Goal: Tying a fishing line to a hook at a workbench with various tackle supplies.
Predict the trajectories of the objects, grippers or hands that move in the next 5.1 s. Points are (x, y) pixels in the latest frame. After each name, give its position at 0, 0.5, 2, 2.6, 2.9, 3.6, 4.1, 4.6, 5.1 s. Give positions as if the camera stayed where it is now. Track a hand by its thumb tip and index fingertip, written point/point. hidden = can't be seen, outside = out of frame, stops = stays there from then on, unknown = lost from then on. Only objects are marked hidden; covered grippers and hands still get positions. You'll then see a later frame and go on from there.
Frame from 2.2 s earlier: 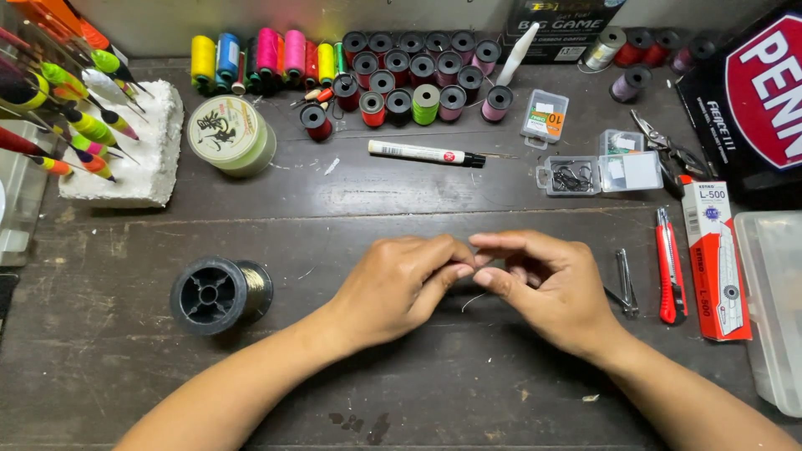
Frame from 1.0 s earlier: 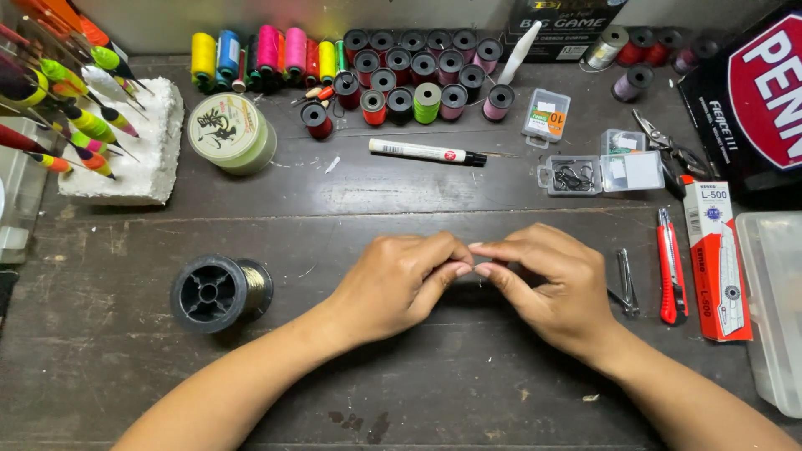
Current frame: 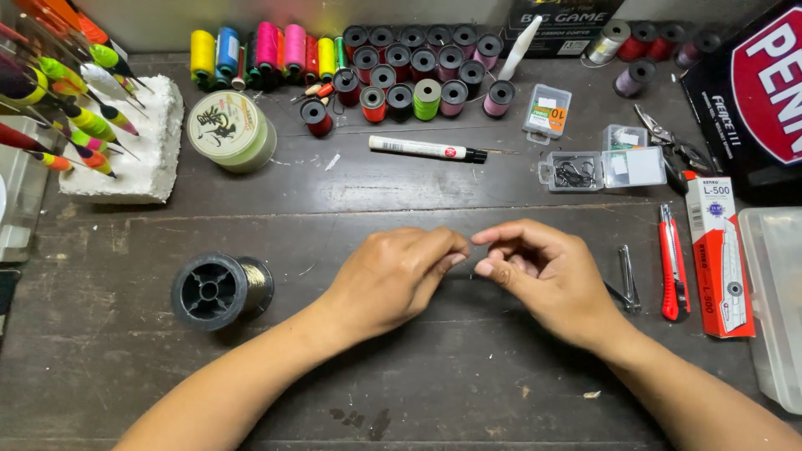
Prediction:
thin clear fishing line: (472, 261) (471, 270) (479, 270) (471, 268) (473, 261) (470, 262) (473, 258) (472, 242) (473, 255)
left hand: (456, 256)/(459, 256) (459, 258)/(466, 258) (462, 267)/(477, 263) (457, 262)/(465, 260) (458, 262)/(468, 260) (452, 255)/(462, 252) (459, 259)/(467, 257) stops
right hand: (479, 265)/(477, 241) (475, 266)/(471, 264) (484, 261)/(480, 268) (477, 261)/(471, 238) (479, 255)/(477, 252) (479, 255)/(476, 261) (478, 256)/(476, 251) (486, 250)/(483, 260) (478, 262)/(478, 236)

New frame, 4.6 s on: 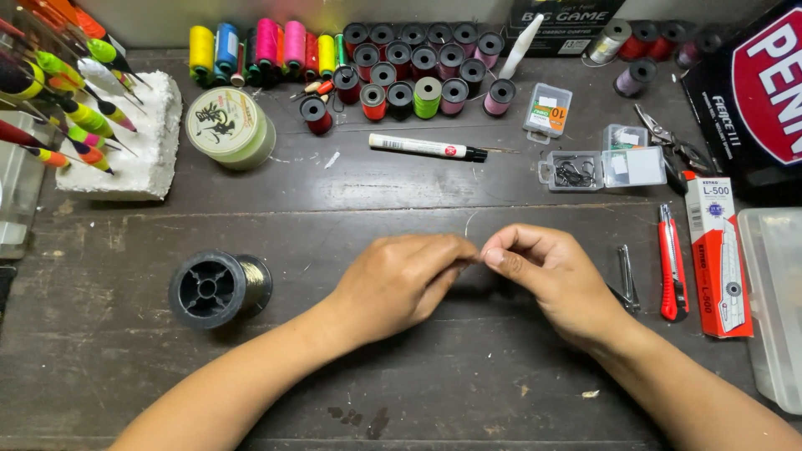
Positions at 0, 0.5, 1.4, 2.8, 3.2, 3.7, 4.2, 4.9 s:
thin clear fishing line: (472, 241) (474, 254) (484, 249) (477, 262) (478, 264) (484, 253) stops
left hand: (458, 263)/(475, 257) (460, 259)/(469, 256) (461, 263)/(472, 256) (452, 262)/(457, 267) (462, 265)/(464, 264) (458, 266)/(471, 267) (459, 270)/(467, 267) (462, 263)/(466, 258)
right hand: (487, 249)/(483, 259) (478, 261)/(479, 234) (488, 254)/(483, 265) (478, 270)/(478, 279) stops

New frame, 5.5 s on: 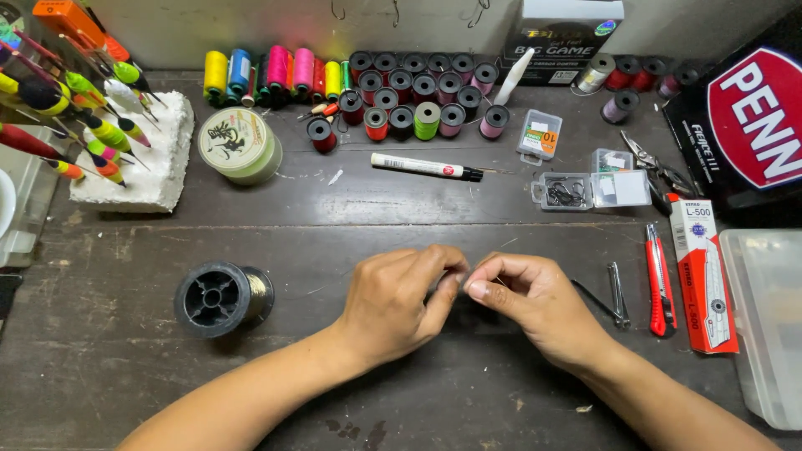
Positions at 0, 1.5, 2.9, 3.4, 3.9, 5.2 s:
thin clear fishing line: (469, 274) (465, 271) (472, 280) (482, 257) (505, 269) (474, 292)
left hand: (455, 273)/(461, 267) (445, 256)/(458, 265) (447, 261)/(452, 268) (453, 265)/(461, 279) (446, 268)/(457, 276) (468, 279)/(468, 289)
right hand: (471, 286)/(469, 292) (472, 290)/(466, 248) (463, 305)/(460, 244) (518, 223)/(515, 220) (586, 214)/(588, 218) (475, 308)/(486, 273)

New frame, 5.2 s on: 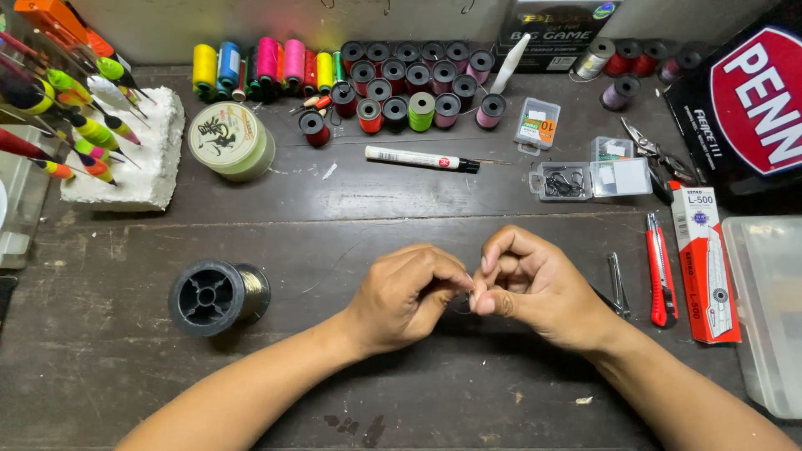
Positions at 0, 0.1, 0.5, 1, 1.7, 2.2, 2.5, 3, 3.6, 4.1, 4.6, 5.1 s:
small dark fishing hook: (464, 304) (462, 303) (461, 303) (459, 304) (457, 296) stops
thin clear fishing line: (471, 288) (471, 288) (470, 288) (468, 289) (463, 291) (461, 284) (465, 285) (461, 291) (458, 284) (466, 281) (470, 279) (454, 287)
left hand: (464, 275)/(464, 285) (461, 275)/(463, 285) (459, 274)/(459, 284) (456, 274)/(458, 284) (458, 272)/(459, 280) (458, 271)/(458, 278) (457, 272)/(458, 281) (453, 269)/(458, 275) (453, 263)/(454, 270) (460, 271)/(461, 286) (461, 270)/(462, 288) (452, 263)/(454, 269)
right hand: (473, 303)/(484, 268) (473, 304)/(483, 270) (470, 302)/(483, 275) (468, 298)/(484, 272) (470, 288)/(481, 261) (462, 291)/(468, 274) (470, 288)/(485, 267) (470, 279)/(474, 260) (466, 290)/(471, 273) (470, 291)/(479, 278) (473, 283)/(484, 271) (468, 280)/(476, 260)

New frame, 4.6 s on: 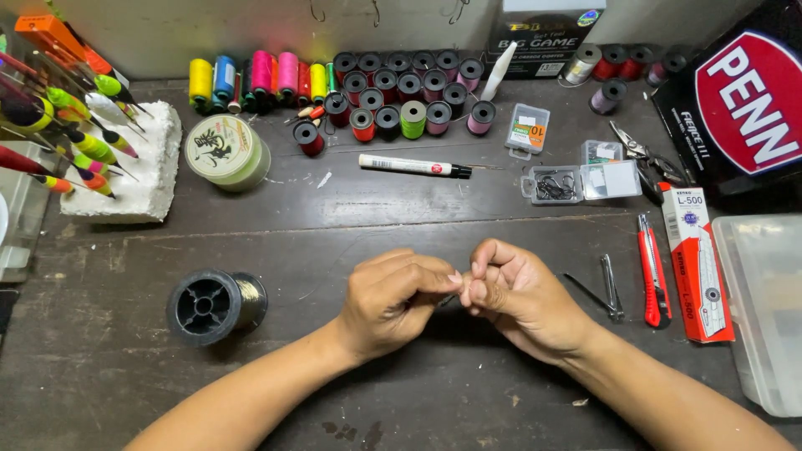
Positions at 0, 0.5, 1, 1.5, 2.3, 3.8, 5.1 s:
thin clear fishing line: (462, 283) (447, 291) (488, 263) (495, 242) (468, 289) (463, 293) (459, 287)
left hand: (452, 275)/(453, 293) (443, 268)/(446, 273) (458, 285)/(456, 290) (437, 277)/(449, 284) (455, 281)/(454, 286) (456, 287)/(453, 293) (452, 273)/(450, 274)
right hand: (466, 287)/(477, 275) (462, 285)/(469, 264) (537, 221)/(537, 203) (546, 212)/(544, 210) (480, 303)/(484, 267) (467, 307)/(479, 281) (466, 291)/(475, 261)

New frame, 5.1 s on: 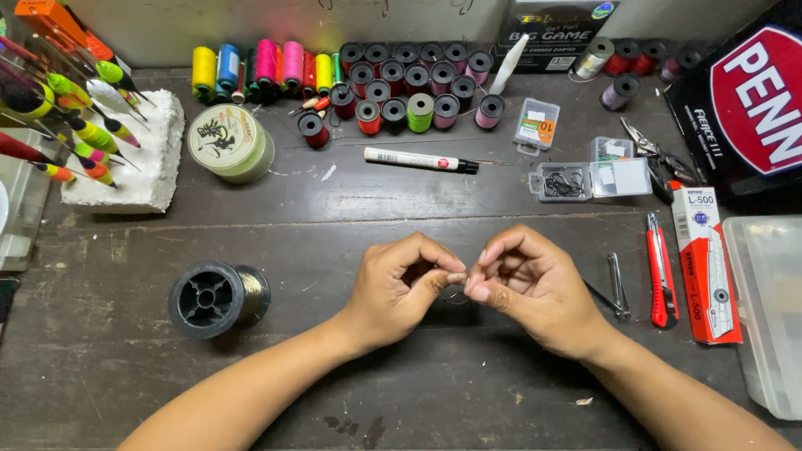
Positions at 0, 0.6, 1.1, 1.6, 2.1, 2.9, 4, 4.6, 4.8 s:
thin clear fishing line: (465, 283) (463, 285) (463, 281) (461, 278) (477, 281) (474, 281) (476, 271) stops
left hand: (459, 268)/(457, 269) (464, 269)/(460, 268) (466, 274)/(458, 270) (461, 267)/(453, 265) (455, 274)/(459, 276) (454, 273)/(459, 275) (464, 278)/(460, 283) stops
right hand: (472, 287)/(482, 256) (471, 292)/(490, 267) (465, 293)/(490, 269) (470, 280)/(499, 268) (551, 237)/(566, 225) (609, 185)/(611, 187) (470, 308)/(510, 277) (473, 301)/(488, 285) (471, 296)/(484, 285)

